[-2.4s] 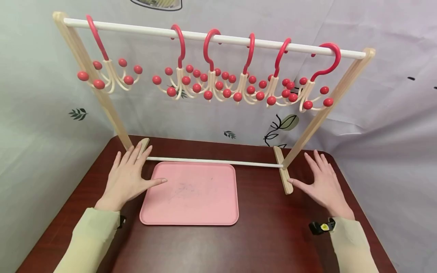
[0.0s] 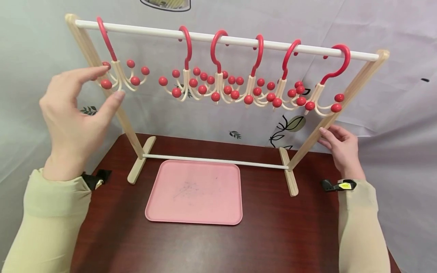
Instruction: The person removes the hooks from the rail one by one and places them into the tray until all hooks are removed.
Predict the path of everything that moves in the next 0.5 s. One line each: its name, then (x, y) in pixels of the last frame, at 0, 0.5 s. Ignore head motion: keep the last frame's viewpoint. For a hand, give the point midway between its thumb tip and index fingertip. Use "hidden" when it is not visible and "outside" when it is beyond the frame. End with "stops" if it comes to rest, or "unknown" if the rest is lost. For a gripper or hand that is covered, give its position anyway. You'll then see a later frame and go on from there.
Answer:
left hand: (105, 77) (92, 37)

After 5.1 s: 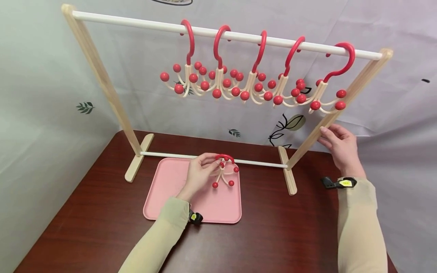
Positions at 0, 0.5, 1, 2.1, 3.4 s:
left hand: (216, 160) (218, 160) (218, 159) (169, 111) (191, 39)

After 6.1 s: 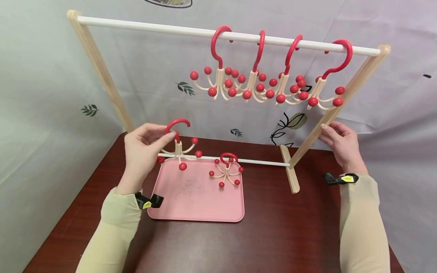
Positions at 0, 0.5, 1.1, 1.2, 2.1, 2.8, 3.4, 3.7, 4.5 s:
red and cream multi-prong hook: (179, 146) (187, 167) (192, 171) (194, 170) (202, 168) stops
left hand: (166, 131) (177, 156) (184, 161) (186, 161) (194, 157) (187, 148) (173, 105) (188, 83) (213, 42)

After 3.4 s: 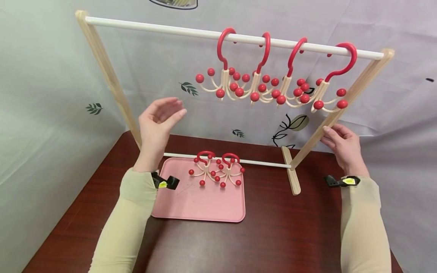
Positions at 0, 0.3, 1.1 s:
left hand: (177, 105) (193, 83) (218, 43)

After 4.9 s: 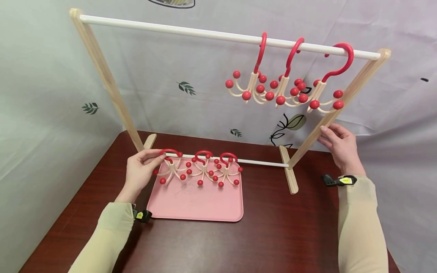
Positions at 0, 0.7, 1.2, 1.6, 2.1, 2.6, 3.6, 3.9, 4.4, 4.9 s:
left hand: (158, 155) (163, 157) (159, 152) (153, 137) (168, 117) (200, 102) (239, 62) (239, 62) (238, 62) (245, 54)

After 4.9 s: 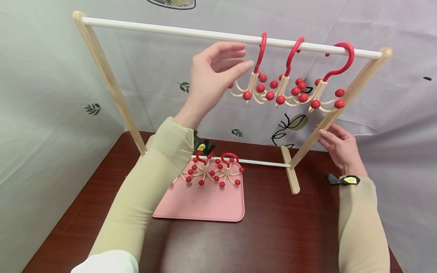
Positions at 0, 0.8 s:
left hand: (244, 54) (265, 50)

